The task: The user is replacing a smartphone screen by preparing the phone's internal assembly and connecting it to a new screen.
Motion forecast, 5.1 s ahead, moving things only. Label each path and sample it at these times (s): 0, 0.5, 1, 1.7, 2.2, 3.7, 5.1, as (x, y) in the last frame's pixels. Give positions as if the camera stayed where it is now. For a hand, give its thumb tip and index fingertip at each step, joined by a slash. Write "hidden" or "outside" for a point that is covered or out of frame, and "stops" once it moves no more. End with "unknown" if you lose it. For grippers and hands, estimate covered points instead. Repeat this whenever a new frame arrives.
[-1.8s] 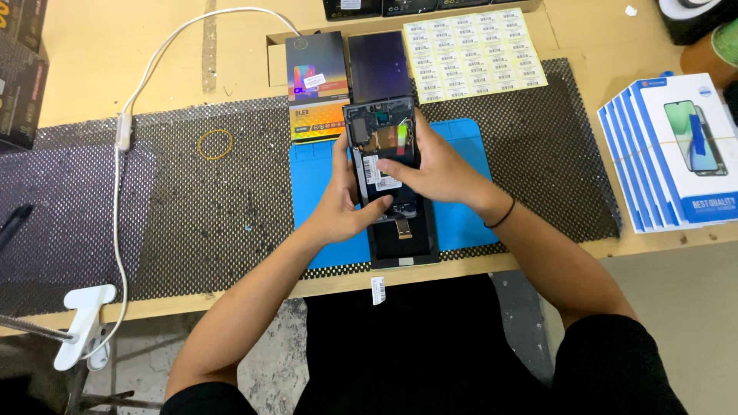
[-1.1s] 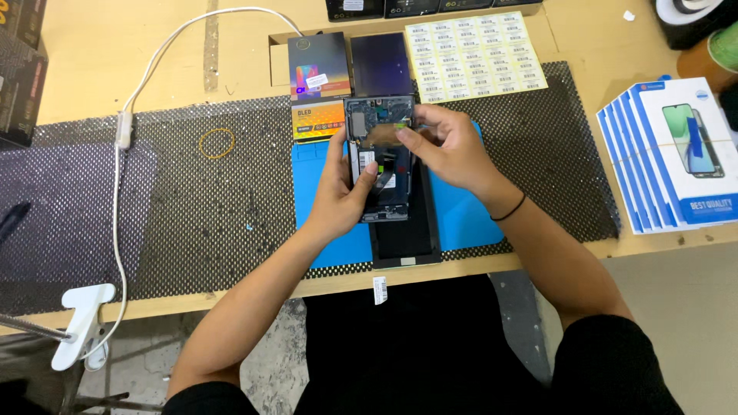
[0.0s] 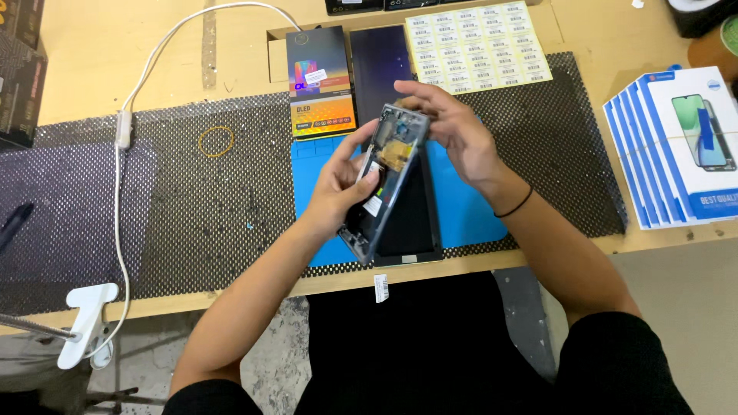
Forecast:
phone screen assembly: (383, 182) (368, 189) (386, 167) (399, 190) stops
left hand: (380, 173)/(376, 120) (369, 181)/(391, 149) (354, 147)/(376, 149) (385, 168)/(386, 180) (381, 160)/(369, 165) (369, 159)/(359, 133) (371, 160)/(364, 143)
right hand: (433, 124)/(397, 82) (392, 153)/(390, 112) (399, 125)/(403, 86) (411, 154)/(412, 110) (412, 146)/(411, 104) (409, 147)/(404, 110) (395, 160)/(383, 129)

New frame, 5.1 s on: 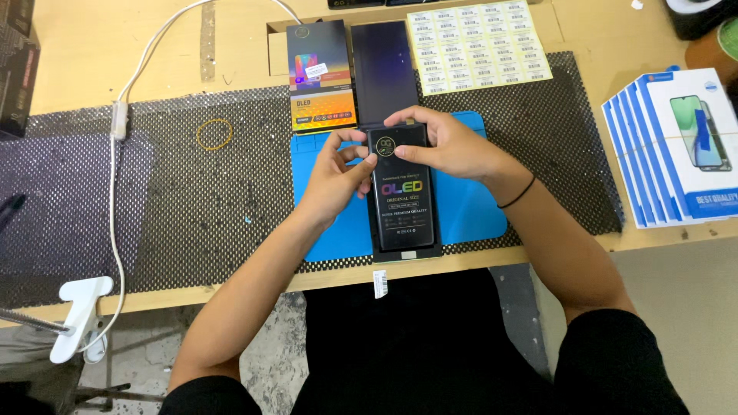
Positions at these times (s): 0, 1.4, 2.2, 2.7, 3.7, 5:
phone screen assembly: (400, 188) (464, 190) (459, 191) (422, 195) (385, 128) (368, 153)
left hand: (372, 156)/(365, 138) (387, 196)/(418, 162) (392, 188)/(401, 164) (394, 180)/(405, 171) (364, 144)/(366, 133) (383, 157)/(340, 109)
right hand: (396, 156)/(384, 124) (464, 132)/(437, 82) (456, 135)/(425, 85) (438, 141)/(423, 100) (423, 111)/(409, 95) (390, 141)/(388, 113)

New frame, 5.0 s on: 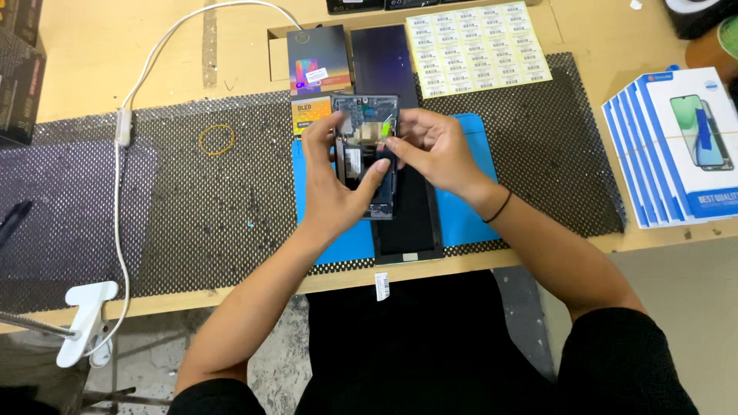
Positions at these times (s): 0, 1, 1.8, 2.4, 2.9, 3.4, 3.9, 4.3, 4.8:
phone screen assembly: (366, 157) (359, 164) (362, 166) (361, 166) (365, 165) (366, 166) (363, 169) stops
left hand: (381, 160)/(337, 114) (357, 144)/(358, 146) (365, 151)/(367, 148) (366, 151)/(366, 149) (373, 154)/(383, 152) (377, 157)/(383, 154) (377, 158)/(362, 157) (386, 164)/(366, 151) (386, 167)/(366, 152)
right hand: (388, 145)/(385, 116) (381, 152)/(381, 136) (385, 150)/(383, 148) (385, 146)/(383, 146) (389, 148)/(388, 148) (393, 143)/(397, 117) (390, 147)/(395, 120) (392, 149)/(397, 122) (388, 153)/(391, 129)

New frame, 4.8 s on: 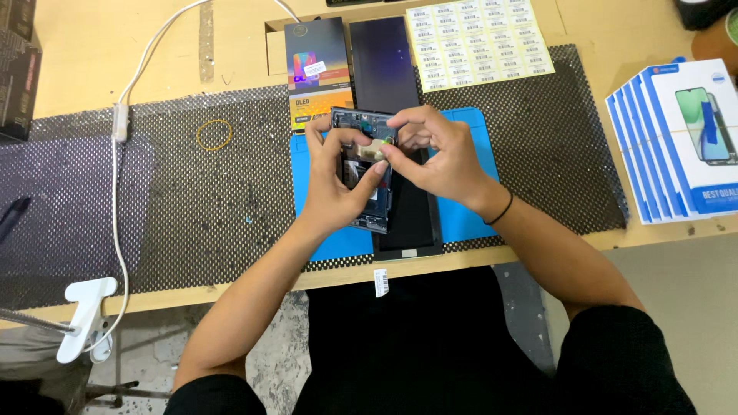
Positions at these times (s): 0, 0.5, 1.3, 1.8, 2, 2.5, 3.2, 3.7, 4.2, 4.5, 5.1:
phone screen assembly: (363, 169) (362, 172) (357, 175) (367, 164) (382, 144) (373, 167) (391, 176) (400, 188) stops
left hand: (385, 162)/(364, 147) (381, 158)/(368, 151) (367, 165)/(360, 141) (329, 140)/(317, 115) (359, 144)/(368, 135) (370, 154)/(386, 158) (361, 140)/(385, 167) (382, 159)/(372, 156) (383, 179)/(361, 147) (385, 179)/(366, 147) (385, 180)/(366, 143)
right hand: (386, 148)/(390, 123) (386, 150)/(390, 125) (382, 154)/(380, 133) (398, 133)/(396, 100) (412, 110)/(423, 63) (399, 135)/(391, 84) (400, 133)/(403, 113) (408, 147)/(411, 123) (409, 153)/(408, 109) (407, 154)/(414, 109) (412, 163)/(414, 132)

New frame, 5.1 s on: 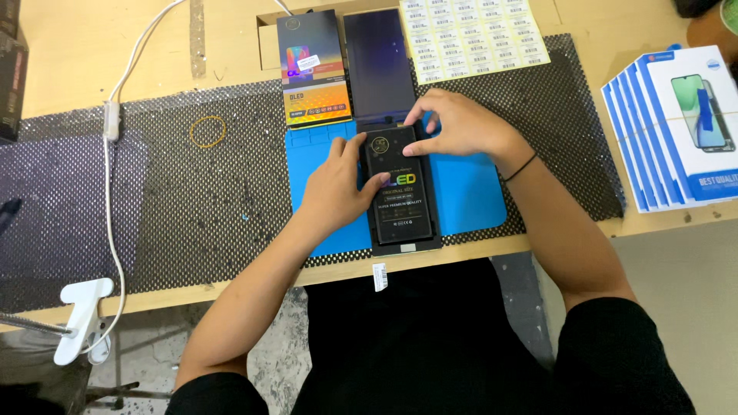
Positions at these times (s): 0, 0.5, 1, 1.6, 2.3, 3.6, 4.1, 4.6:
left hand: (383, 174)/(363, 137) (382, 176)/(365, 137) (405, 247)/(398, 158) (403, 248)/(393, 154) (406, 223)/(386, 141) (423, 219)/(429, 184) (418, 218)/(421, 184) (413, 203)/(412, 155)
right hand: (409, 156)/(411, 125) (412, 161)/(413, 128) (413, 161)/(414, 127) (416, 180)/(413, 133) (417, 163)/(413, 125) (423, 153)/(419, 118) (423, 153)/(417, 119) (416, 143)/(416, 115)

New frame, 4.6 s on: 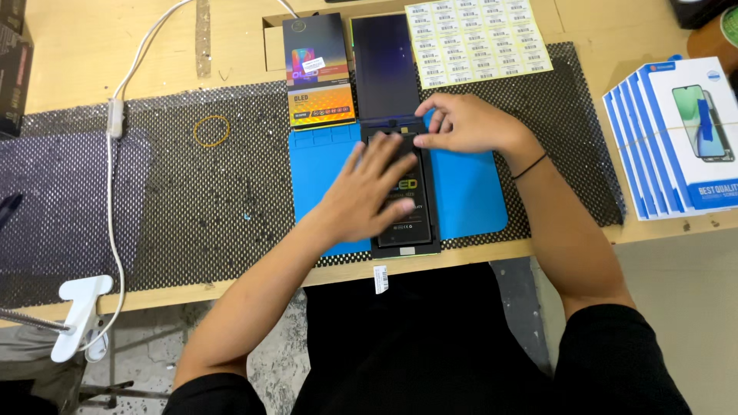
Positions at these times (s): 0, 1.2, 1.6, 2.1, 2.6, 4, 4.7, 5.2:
flip-lid OLED screen box: (399, 186) (399, 184) (400, 183) (398, 186) (427, 180) (548, 131) (543, 136) (543, 136)
left hand: (416, 205)/(414, 157) (354, 148)/(360, 113) (338, 141)/(347, 139) (354, 157)/(358, 145) (375, 166)/(387, 155) (380, 157)/(379, 162) (333, 133)/(294, 80) (330, 127)/(317, 99)
right hand: (418, 145)/(419, 118) (424, 124)/(429, 117) (427, 118)/(420, 112) (395, 159)/(409, 135) (391, 186)/(426, 131) (470, 117)/(517, 78) (410, 167)/(416, 134) (414, 163)/(417, 136)

